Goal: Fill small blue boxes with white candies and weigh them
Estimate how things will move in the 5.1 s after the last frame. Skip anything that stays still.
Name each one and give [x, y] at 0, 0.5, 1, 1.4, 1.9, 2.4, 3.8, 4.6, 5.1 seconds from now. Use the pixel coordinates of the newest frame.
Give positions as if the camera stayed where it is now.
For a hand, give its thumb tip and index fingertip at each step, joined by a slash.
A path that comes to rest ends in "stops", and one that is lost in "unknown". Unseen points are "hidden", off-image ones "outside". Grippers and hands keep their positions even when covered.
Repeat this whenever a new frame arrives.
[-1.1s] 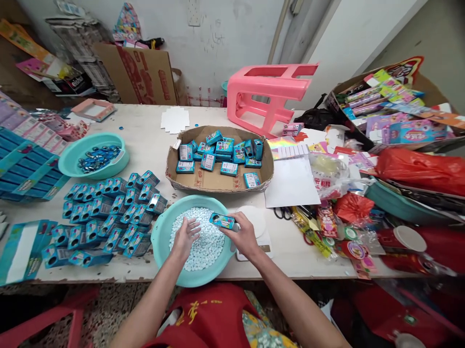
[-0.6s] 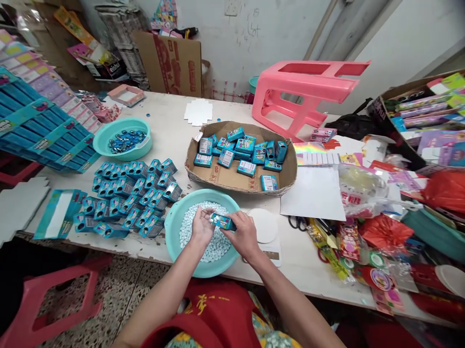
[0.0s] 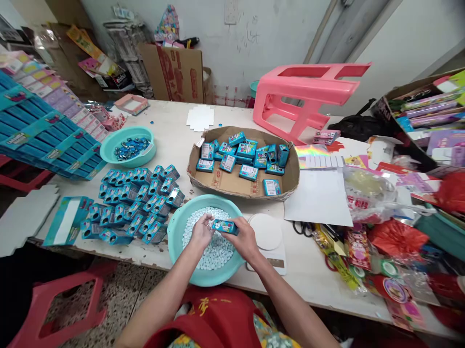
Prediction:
small blue candy box: [224, 226] [272, 227] stops
small blue candy box: [208, 151] [209, 147] [213, 157] [219, 191] [225, 230] [237, 249] [223, 265] [217, 250] [217, 243]
left hand: [209, 215]/[212, 218] [213, 159]/[213, 151] [213, 158]/[212, 156] [209, 187]/[208, 186] [216, 226]/[213, 220] [225, 233]/[224, 225] [203, 225]/[207, 230] [205, 219]/[206, 225] [208, 216]/[207, 225]
right hand: [225, 232]/[227, 222] [274, 228]/[281, 223] [284, 257]/[288, 250] [245, 224]/[250, 213] [232, 244]/[250, 225] [232, 254]/[238, 235] [230, 248]/[227, 239] [210, 250]/[215, 240] [211, 247]/[216, 236]

